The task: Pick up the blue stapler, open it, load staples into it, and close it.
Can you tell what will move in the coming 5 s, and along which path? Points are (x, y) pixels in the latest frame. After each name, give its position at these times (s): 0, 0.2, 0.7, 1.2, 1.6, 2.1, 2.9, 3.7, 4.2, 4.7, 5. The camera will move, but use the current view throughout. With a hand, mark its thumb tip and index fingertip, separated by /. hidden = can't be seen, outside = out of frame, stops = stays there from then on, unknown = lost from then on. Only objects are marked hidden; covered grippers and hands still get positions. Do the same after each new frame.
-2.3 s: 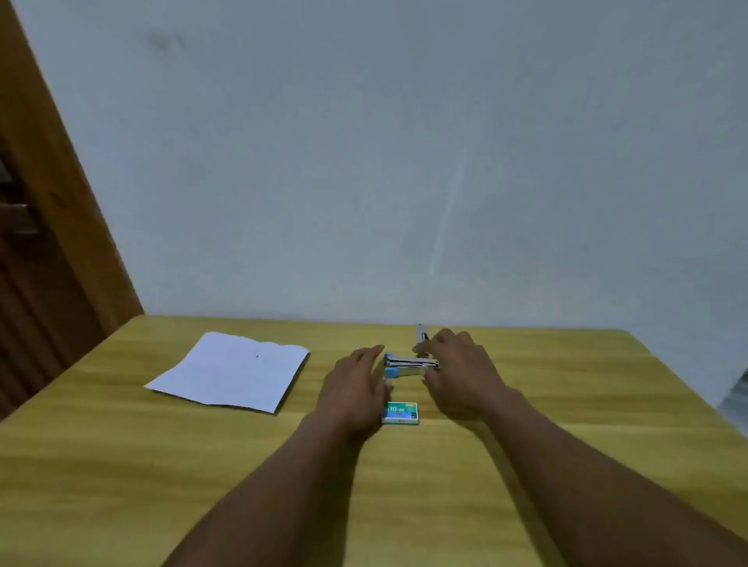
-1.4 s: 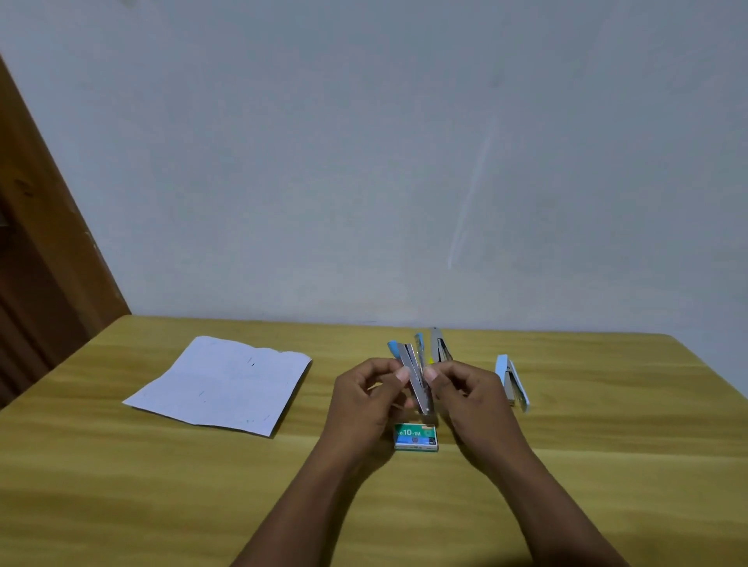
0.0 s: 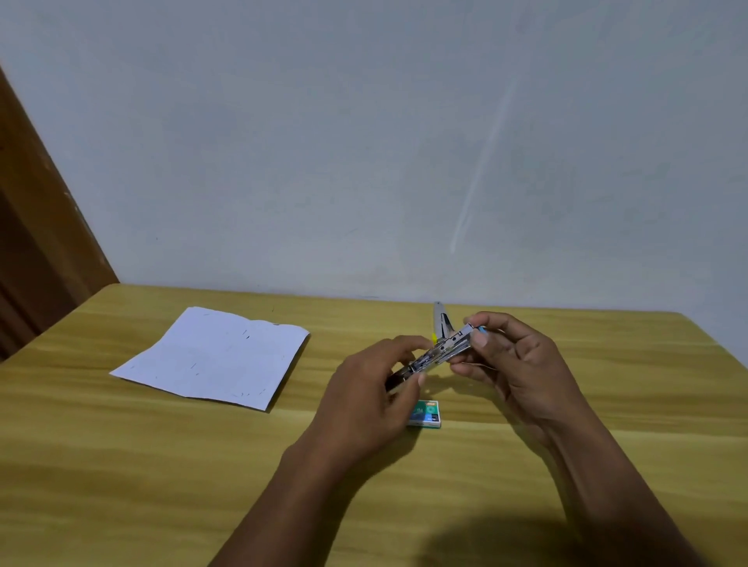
blue and metal stapler: (435, 355) (435, 353) (429, 364) (427, 367) (428, 366) (433, 366) (443, 376) (441, 370) (441, 367) (437, 362) (427, 334)
left hand: (423, 374)/(434, 339) (427, 372)/(442, 327) (424, 376)/(444, 345) (428, 380)/(434, 355) (430, 378)/(424, 360) (405, 369)/(421, 372) (426, 387)/(432, 387) (422, 381)/(434, 384) (421, 378)/(434, 380) (419, 374)/(431, 375) (411, 363)/(417, 349)
right hand: (475, 332)/(465, 321) (466, 338)/(452, 323) (458, 342)/(444, 332) (457, 347)/(446, 338) (456, 345)/(447, 339) (460, 342)/(449, 339) (464, 350)/(457, 347) (456, 352)/(453, 343) (453, 357)/(450, 341) (445, 361)/(449, 334) (465, 341)/(437, 344)

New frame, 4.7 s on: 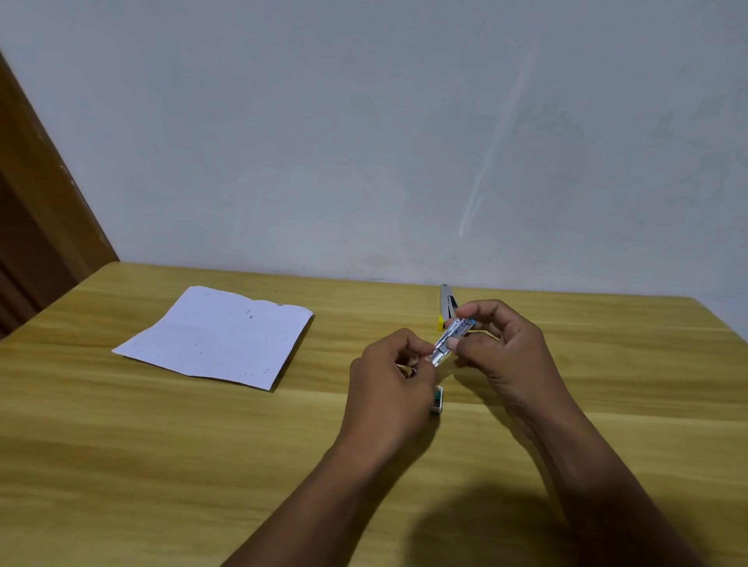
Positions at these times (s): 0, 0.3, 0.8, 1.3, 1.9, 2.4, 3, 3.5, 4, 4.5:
blue and metal stapler: (445, 344) (436, 315) (445, 311) (397, 339) (388, 352) (397, 354) hidden hidden hidden (388, 356)
green staple box: (437, 399) (437, 399) (437, 399) (437, 399) (420, 395) (447, 352) (449, 332) (446, 334) (453, 348) (451, 392)
left hand: (426, 356)/(439, 357) (419, 345)/(424, 330) (415, 330)/(426, 319) (389, 342)/(391, 338) (378, 352)/(375, 348) (400, 339)/(399, 317) (422, 342)/(411, 328) (417, 341)/(410, 328) (404, 345)/(404, 331) (394, 352)/(385, 335)
right hand: (453, 343)/(457, 316) (474, 323)/(445, 326) (481, 320)/(448, 324) (477, 301)/(436, 324) (413, 410)/(422, 384) (447, 373)/(442, 342) (457, 334)/(460, 336) (460, 331)/(460, 338) (464, 346)/(469, 333) (463, 379)/(463, 382)

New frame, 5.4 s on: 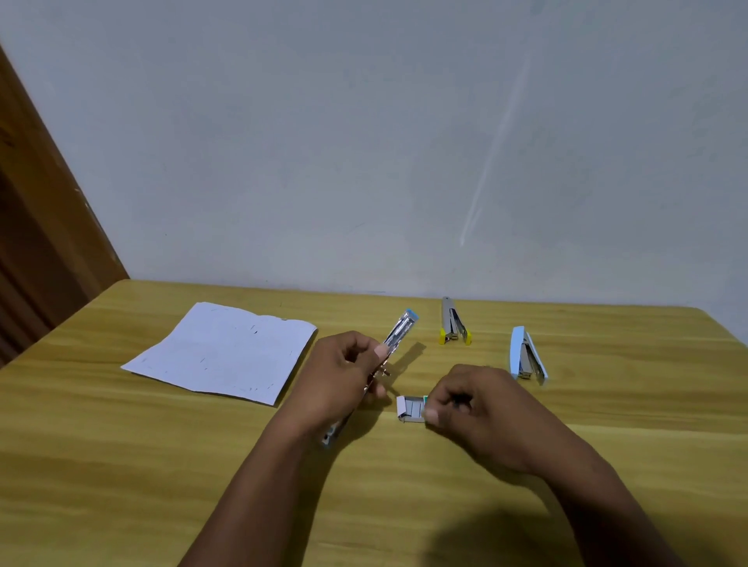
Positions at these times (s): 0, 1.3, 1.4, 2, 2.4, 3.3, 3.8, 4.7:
blue and metal stapler: (374, 372) (399, 407) (399, 406) (399, 399) (411, 389) (413, 398) (422, 391) (411, 393)
left hand: (382, 345)/(384, 360) (416, 374)/(422, 391) (418, 375)/(425, 393) (412, 366)/(416, 382) (426, 355)/(425, 366) (424, 360)/(423, 375) (424, 355)/(432, 362) (406, 356)/(418, 364)
right hand: (426, 413)/(434, 423) (437, 372)/(432, 368) (438, 370)/(431, 362) (465, 359)/(449, 345) (428, 353)/(438, 348) (440, 355)/(432, 352) (447, 341)/(440, 344) (440, 351)/(433, 352)

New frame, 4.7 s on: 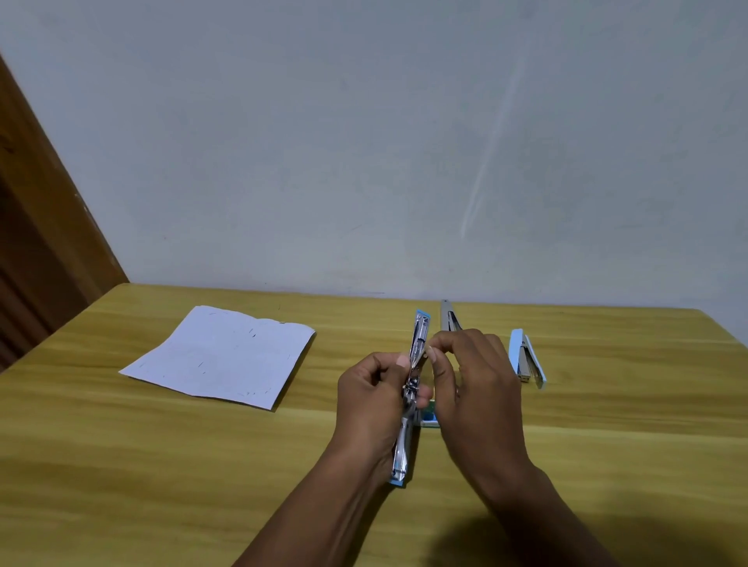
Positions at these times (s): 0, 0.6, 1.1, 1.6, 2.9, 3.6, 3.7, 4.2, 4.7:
blue and metal stapler: (410, 393) (426, 398) (417, 399) (418, 403) (412, 414) (361, 404) (373, 404) stops
left hand: (405, 356)/(417, 364) (427, 363)/(437, 364) (419, 362)/(424, 389) (416, 362)/(424, 388) (410, 363)/(410, 398) (361, 367)/(363, 395) (374, 364)/(378, 392) (374, 363)/(374, 392) (377, 366)/(382, 391)
right hand: (438, 350)/(432, 351) (450, 347)/(445, 349) (446, 349)/(440, 360) (447, 354)/(440, 366) (435, 360)/(427, 365) (378, 359)/(371, 359) (391, 357)/(384, 359) (392, 356)/(388, 360) (394, 357)/(397, 352)

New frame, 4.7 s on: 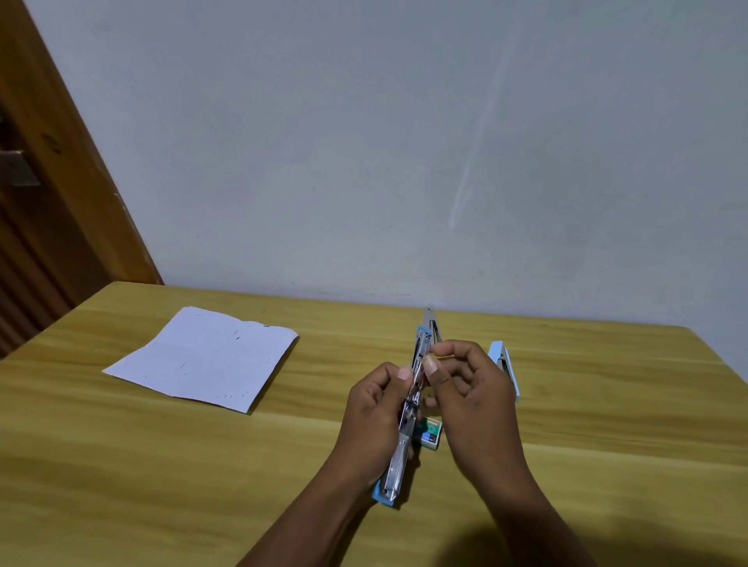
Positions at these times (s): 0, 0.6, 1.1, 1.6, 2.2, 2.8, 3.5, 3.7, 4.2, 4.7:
left hand: (410, 368)/(415, 394) (412, 365)/(421, 392) (408, 367)/(417, 396) (409, 367)/(414, 400) (407, 366)/(408, 398) (402, 372)/(402, 402) (401, 366)/(403, 396) stops
right hand: (427, 360)/(430, 356) (425, 359)/(427, 345) (426, 360)/(420, 361) (427, 362)/(419, 365) (426, 364)/(419, 370) (424, 367)/(415, 368) (425, 364)/(418, 361) (425, 365)/(415, 363) (424, 369)/(412, 368) (424, 363)/(423, 362)

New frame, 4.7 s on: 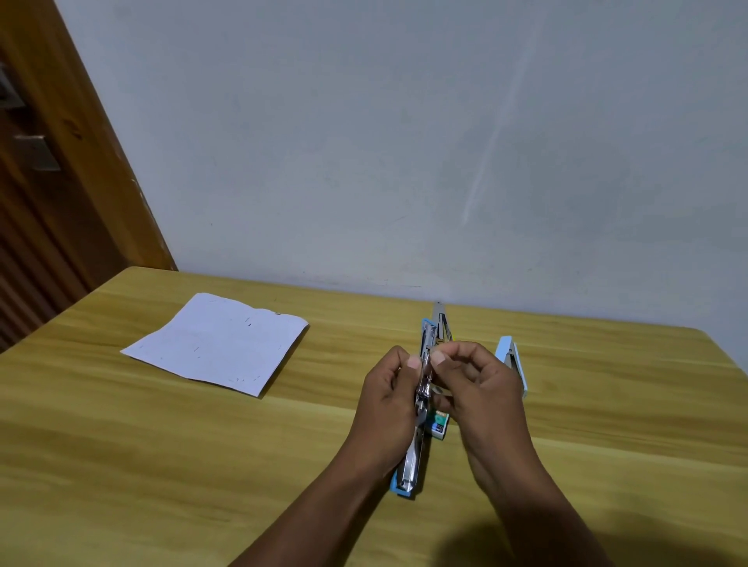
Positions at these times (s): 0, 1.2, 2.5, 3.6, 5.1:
blue and metal stapler: (422, 403) (422, 402) (405, 400) (423, 342) (397, 361)
left hand: (415, 355)/(417, 385) (415, 350)/(410, 383) (421, 375)/(437, 369) (305, 308)/(423, 338) (387, 335)/(421, 358)
right hand: (435, 353)/(435, 352) (432, 350)/(426, 353) (430, 359)/(427, 365) (459, 342)/(460, 345) (409, 385)/(404, 397)

